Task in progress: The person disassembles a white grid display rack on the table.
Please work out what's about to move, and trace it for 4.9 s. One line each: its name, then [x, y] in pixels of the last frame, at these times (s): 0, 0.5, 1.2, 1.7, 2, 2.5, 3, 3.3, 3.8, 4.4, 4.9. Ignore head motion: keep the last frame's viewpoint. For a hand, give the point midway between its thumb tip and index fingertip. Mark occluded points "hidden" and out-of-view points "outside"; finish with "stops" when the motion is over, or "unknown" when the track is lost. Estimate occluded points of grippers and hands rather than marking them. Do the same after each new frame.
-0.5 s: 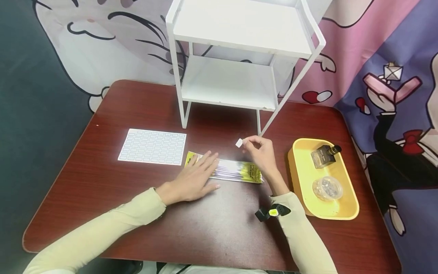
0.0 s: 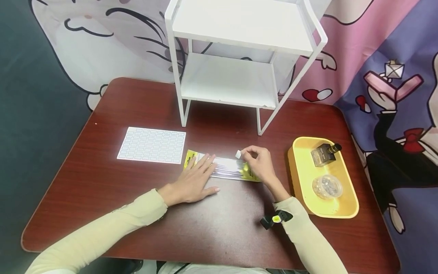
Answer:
small white label sticker: [238, 155] [240, 160] [239, 163] hidden hidden hidden [232, 166] stops
right hand: [242, 154] [242, 157] [240, 162] [236, 167] [234, 167] [235, 168] [232, 174] [229, 175] [229, 176] [234, 176] [244, 164]

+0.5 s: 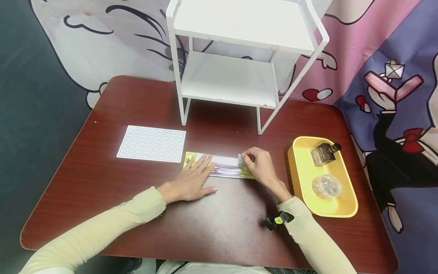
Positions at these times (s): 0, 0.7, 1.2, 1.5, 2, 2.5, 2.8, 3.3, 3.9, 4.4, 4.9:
small white label sticker: [240, 159] [239, 162] hidden hidden hidden [232, 165] stops
right hand: [242, 156] [240, 161] [236, 166] [234, 166] [235, 167] [232, 173] [229, 175] [229, 175] [234, 175] [244, 163] [251, 169]

